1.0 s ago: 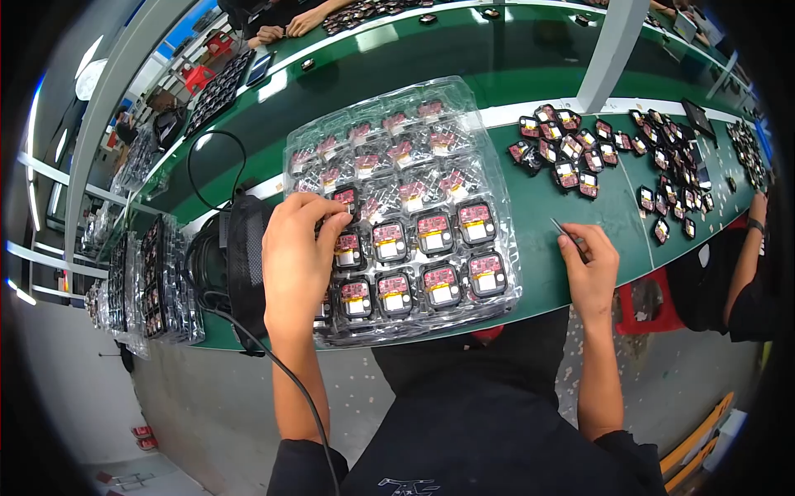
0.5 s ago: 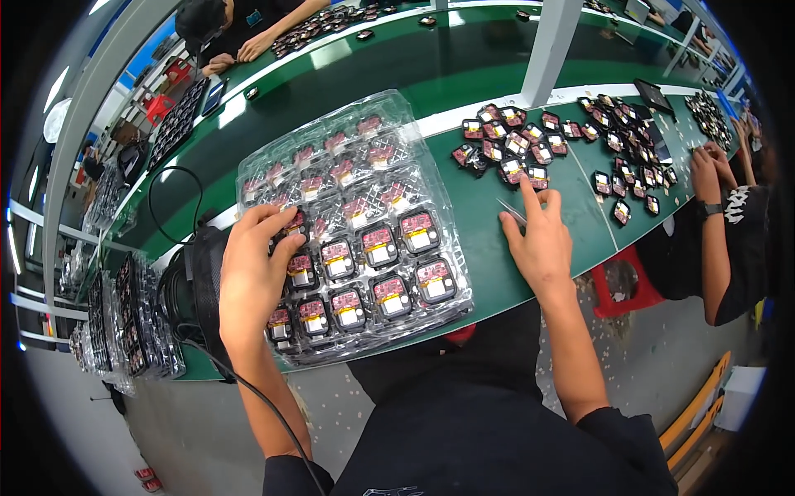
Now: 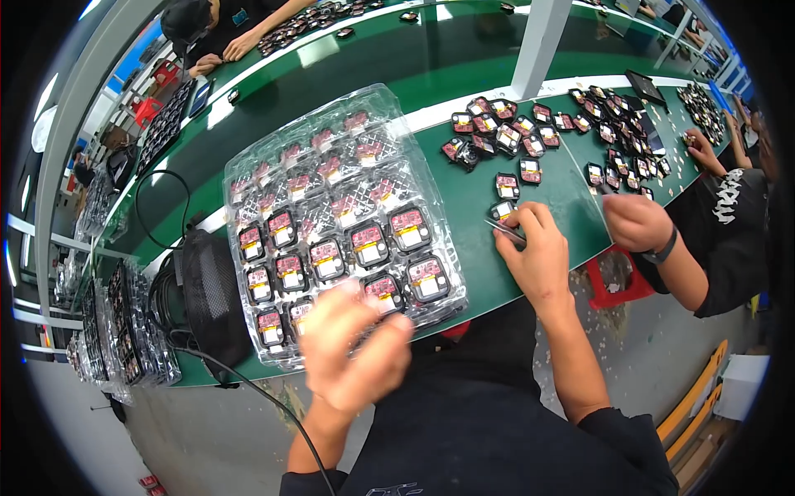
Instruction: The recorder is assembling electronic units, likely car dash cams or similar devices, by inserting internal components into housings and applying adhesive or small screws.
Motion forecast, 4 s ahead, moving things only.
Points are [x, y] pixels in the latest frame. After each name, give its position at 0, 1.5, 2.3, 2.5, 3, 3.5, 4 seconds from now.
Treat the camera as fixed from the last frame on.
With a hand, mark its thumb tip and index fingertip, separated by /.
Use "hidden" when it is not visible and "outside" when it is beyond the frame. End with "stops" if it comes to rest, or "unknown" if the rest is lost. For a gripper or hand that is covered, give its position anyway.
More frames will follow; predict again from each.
metal tweezers: [506, 231] [462, 332] [493, 271] [497, 250] [491, 249] [498, 213] [530, 260]
black unit with red circuit board: [504, 215] [439, 351] [304, 275] [297, 226] [315, 216] stops
black unit with red circuit board: [507, 186] [507, 186] [507, 186] [507, 186] [507, 186] [501, 196] [495, 237]
left hand: [395, 323]/[395, 320] [440, 386]/[421, 312] [327, 295]/[271, 249] [315, 234]/[294, 218] [312, 230]/[312, 212] [294, 224]/[302, 203] [480, 325]/[506, 315]
right hand: [501, 233]/[511, 222] [468, 335]/[477, 322] [495, 278]/[502, 269] [500, 256]/[507, 252] [494, 253]/[500, 247] [492, 227]/[505, 205] [497, 264]/[515, 262]

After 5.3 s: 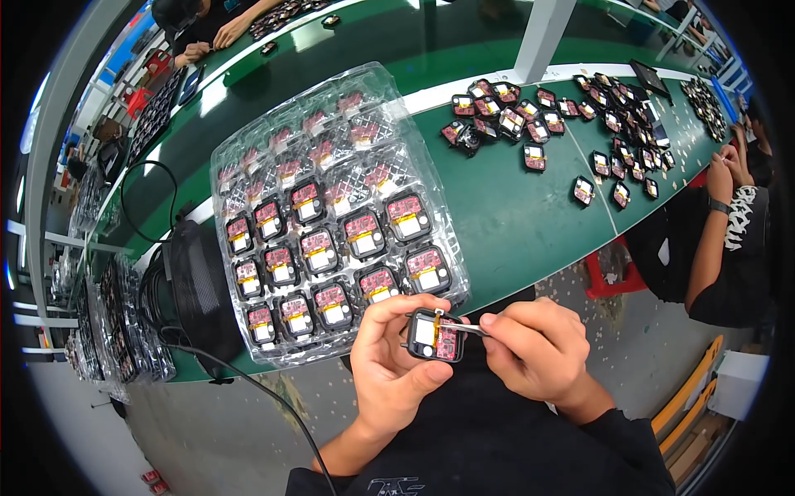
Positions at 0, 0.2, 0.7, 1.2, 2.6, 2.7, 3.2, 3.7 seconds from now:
metal tweezers: [467, 327] [469, 322] [468, 322] [467, 320] [367, 187] [367, 188] [405, 147] [587, 203]
black unit with red circuit board: [436, 336] [441, 339] [443, 342] [443, 341] [344, 180] stops
left hand: [446, 373]/[414, 295] [452, 376]/[414, 299] [464, 382]/[423, 309] [463, 379]/[424, 306] [387, 484]/outside outside outside [442, 443]/[438, 427]
right hand: [491, 330]/[485, 311] [499, 327]/[489, 314] [488, 328]/[485, 312] [488, 327]/[484, 311] [376, 190]/[364, 178] [377, 189]/[364, 180] [423, 159]/[388, 136] [577, 209]/[595, 192]

